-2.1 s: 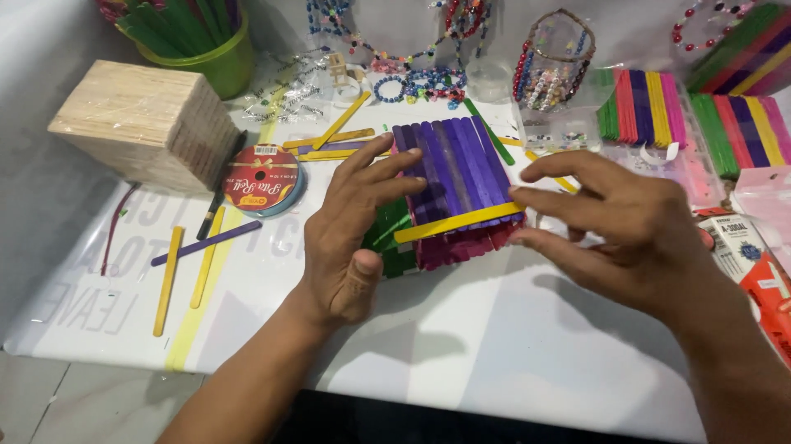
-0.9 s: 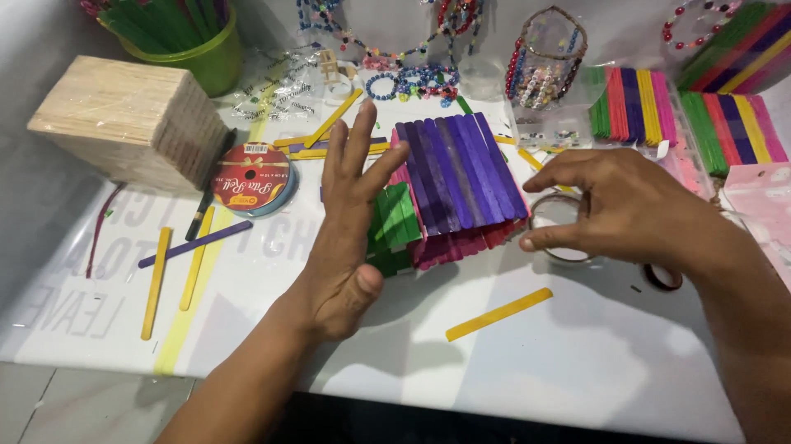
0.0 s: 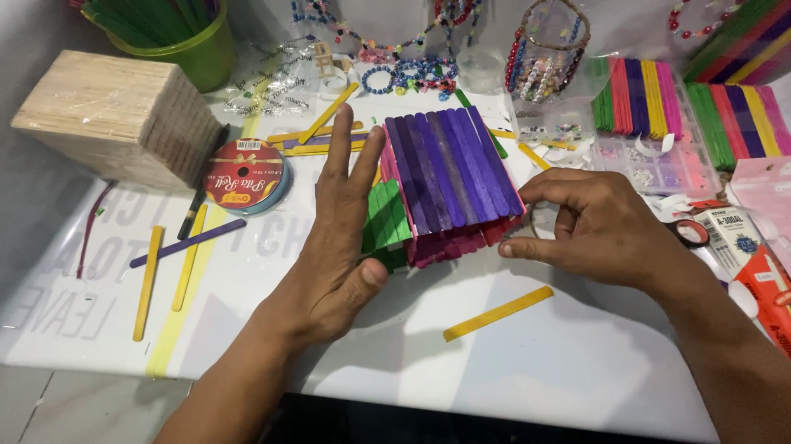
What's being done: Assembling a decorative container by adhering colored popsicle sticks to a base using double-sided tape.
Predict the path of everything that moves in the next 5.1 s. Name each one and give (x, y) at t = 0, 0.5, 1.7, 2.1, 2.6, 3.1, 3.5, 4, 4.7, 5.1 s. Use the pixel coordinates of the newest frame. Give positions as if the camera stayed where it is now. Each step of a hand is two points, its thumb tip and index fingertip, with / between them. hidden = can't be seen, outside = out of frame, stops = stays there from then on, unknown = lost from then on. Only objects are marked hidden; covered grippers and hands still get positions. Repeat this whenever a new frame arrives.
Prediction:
colorful popsicle stick container: (442, 187) (443, 184) (439, 183) (440, 181) (439, 179) (433, 172) stops
white double-sided tape roll: (555, 222) (555, 222) (555, 222) (555, 222) (555, 222) (555, 222) (572, 222) (587, 292) (505, 231) (504, 230)
left hand: (379, 264)/(376, 134) (376, 252)/(337, 119) (361, 268)/(382, 198) (368, 269)/(377, 204) (404, 250)/(379, 238) (387, 233)/(364, 195) (383, 296)/(371, 241) (560, 321)/(575, 271) (504, 271)/(496, 265) (509, 276)/(508, 261)
right hand: (507, 255)/(515, 202) (498, 236)/(509, 231) (486, 229)/(511, 216) (483, 232)/(522, 225) (477, 237)/(519, 238) (561, 219)/(561, 207) (571, 263)/(583, 259) (632, 339)/(642, 324) (550, 256)/(551, 248) (553, 239)/(535, 218)

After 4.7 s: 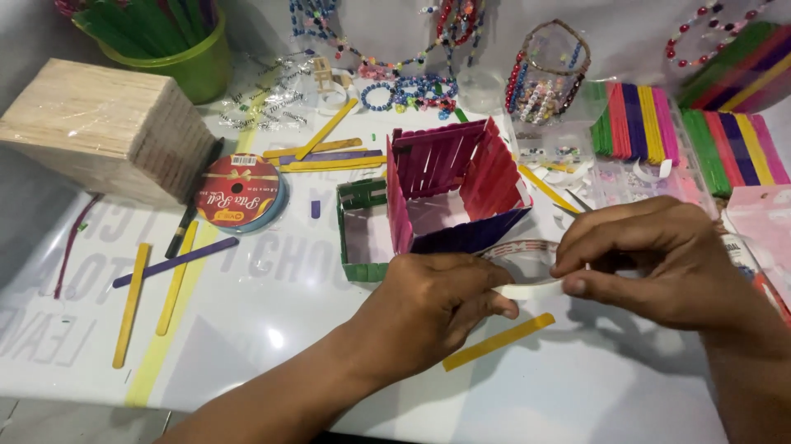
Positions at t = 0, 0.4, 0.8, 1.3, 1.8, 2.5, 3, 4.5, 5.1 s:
white double-sided tape roll: (522, 269) (522, 266) (527, 271) (522, 272) (536, 288) (528, 283) (534, 283) (535, 289) (546, 278)
left hand: (512, 301)/(503, 294) (517, 306)/(516, 290) (507, 302)/(524, 299) (520, 307)/(515, 309) (518, 310)/(513, 319) (515, 306)/(515, 313) (512, 298)/(517, 307) (483, 249)/(486, 281) (528, 289)/(529, 275)
right hand: (558, 285)/(559, 277) (561, 267)/(542, 245) (541, 311)/(531, 290) (549, 323)/(535, 301) (580, 323)/(565, 303) (569, 324)/(562, 298) (567, 317)/(565, 306) (585, 335)/(560, 267) (551, 302)/(550, 274)

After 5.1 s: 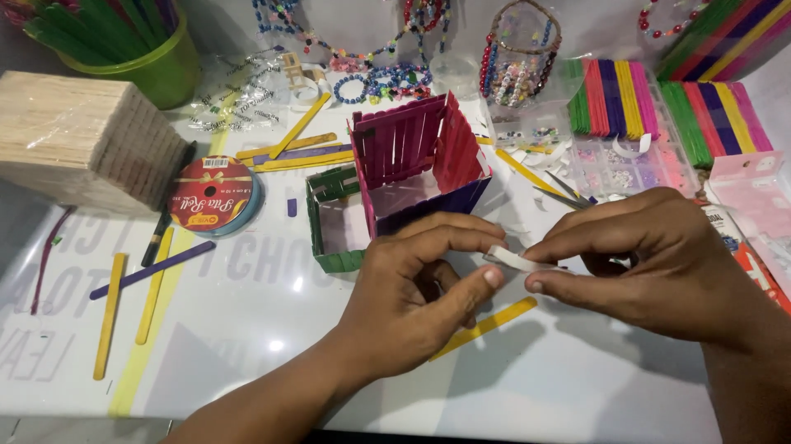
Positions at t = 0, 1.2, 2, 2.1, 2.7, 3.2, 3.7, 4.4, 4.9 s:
yellow popsicle stick: (484, 327) (487, 327) (477, 250) (475, 247) (520, 303) (525, 330) (520, 325) (518, 285) (521, 246)
white double-sided tape roll: (519, 260) (595, 224) (566, 236) (563, 232) (520, 244) (509, 243) (564, 235) (607, 246) (658, 259)
left hand: (499, 273)/(501, 259) (457, 324)/(430, 323) (483, 280)/(475, 235) (482, 270)/(473, 273) (519, 329)/(518, 333) (534, 334)/(534, 321) (522, 312)/(522, 311) (492, 280)/(478, 256) (468, 267)/(461, 260)
right hand: (528, 285)/(526, 257) (603, 203)/(606, 190) (569, 236)/(564, 199) (567, 247)/(568, 193) (537, 274)/(543, 196) (518, 292)/(534, 216) (605, 230)/(591, 192) (562, 236)/(566, 232) (636, 246)/(624, 243)

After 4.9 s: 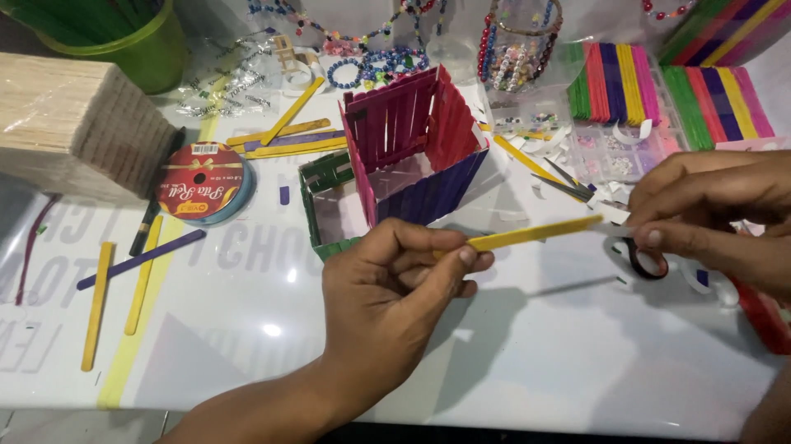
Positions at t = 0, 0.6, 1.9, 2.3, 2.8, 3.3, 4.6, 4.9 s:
yellow popsicle stick: (522, 236) (524, 231) (523, 267) (527, 268) (527, 267) (528, 271) (521, 251) (532, 241)
white double-sided tape roll: (662, 249) (722, 264) (613, 269) (615, 275) (613, 277) (613, 284) (598, 279) (596, 276)
left hand: (467, 257)/(460, 250) (469, 260)/(474, 235) (498, 304)/(506, 269) (501, 308)/(512, 271) (501, 308)/(513, 272) (507, 322)/(518, 280) (494, 282)/(495, 256) (490, 272)/(494, 248)
right hand: (638, 235)/(626, 233) (633, 266)/(620, 271) (540, 287)/(545, 290) (539, 295)/(543, 301) (533, 295)/(537, 301) (537, 311)/(547, 317) (518, 259)/(520, 264) (513, 254)/(520, 265)

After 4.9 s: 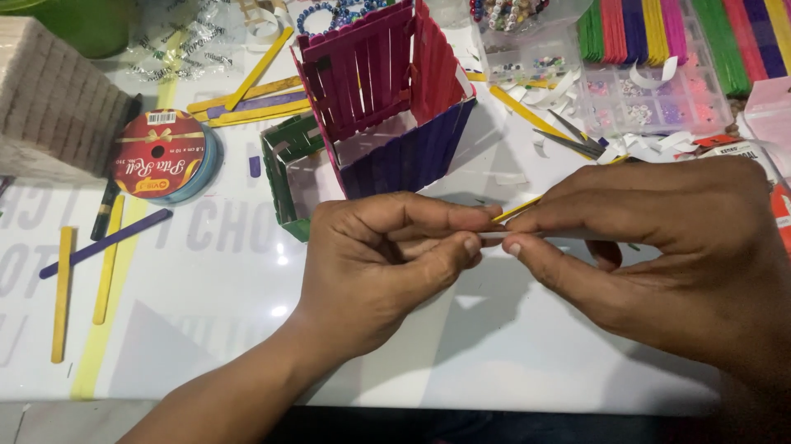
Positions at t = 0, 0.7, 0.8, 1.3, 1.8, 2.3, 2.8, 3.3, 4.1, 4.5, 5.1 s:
yellow popsicle stick: (525, 207) (518, 216) (519, 220) (524, 206) (520, 196) (504, 187) (463, 160) (486, 225) (465, 215) (456, 252) (460, 269)
white double-sided tape roll: (603, 247) (597, 239) (598, 240) (602, 245) (621, 240) hidden hidden hidden (572, 216) (521, 200) (521, 200)
left hand: (475, 247)/(481, 218) (479, 243)/(447, 163) (479, 245)/(450, 165) (475, 233)/(429, 136) (452, 228)/(401, 141) (429, 219)/(377, 135) (371, 189)/(308, 124) (431, 230)/(388, 158) (446, 237)/(448, 201) (476, 267)/(472, 203) (489, 273)/(485, 212)
right hand: (502, 224)/(510, 237) (495, 229)/(530, 233) (491, 231)/(531, 235) (518, 236)/(525, 215) (576, 273)/(568, 237) (610, 245)/(568, 204) (621, 210)/(605, 186) (566, 252)/(590, 234) (592, 232)/(573, 157) (529, 231)/(512, 207) (514, 244)/(517, 242)

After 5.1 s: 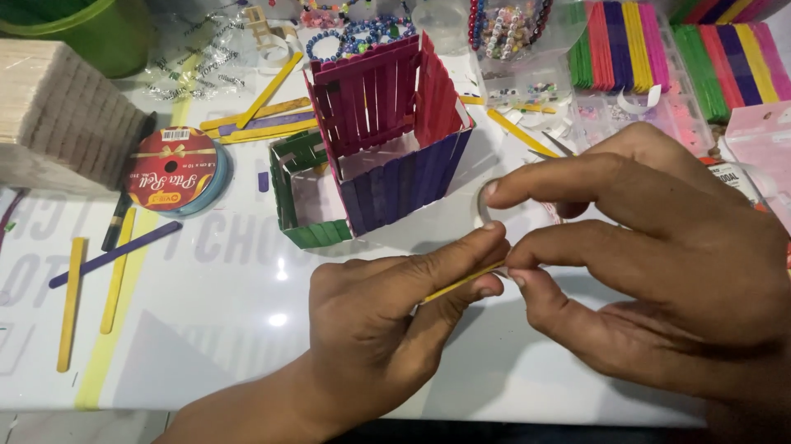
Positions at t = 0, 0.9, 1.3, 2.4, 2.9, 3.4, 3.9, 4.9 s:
yellow popsicle stick: (462, 281) (491, 267) (461, 277) (472, 278) (488, 260) (468, 259) (442, 238) (427, 237)
white double-sided tape roll: (519, 216) (519, 216) (519, 216) (519, 216) (519, 216) (519, 216) (514, 260) (528, 265)
left hand: (489, 285)/(485, 228) (482, 280)/(485, 222) (487, 287)/(493, 237) (478, 279)/(498, 252) (478, 274)/(484, 242) (457, 266)/(463, 241) (430, 242)/(436, 217) (414, 238)/(420, 215)
right hand: (512, 258)/(514, 257) (560, 225)/(546, 218) (505, 270)/(510, 261) (523, 303)/(506, 289) (628, 150)/(627, 142) (540, 337)/(470, 213) (524, 289)/(519, 285) (534, 250)/(563, 253)

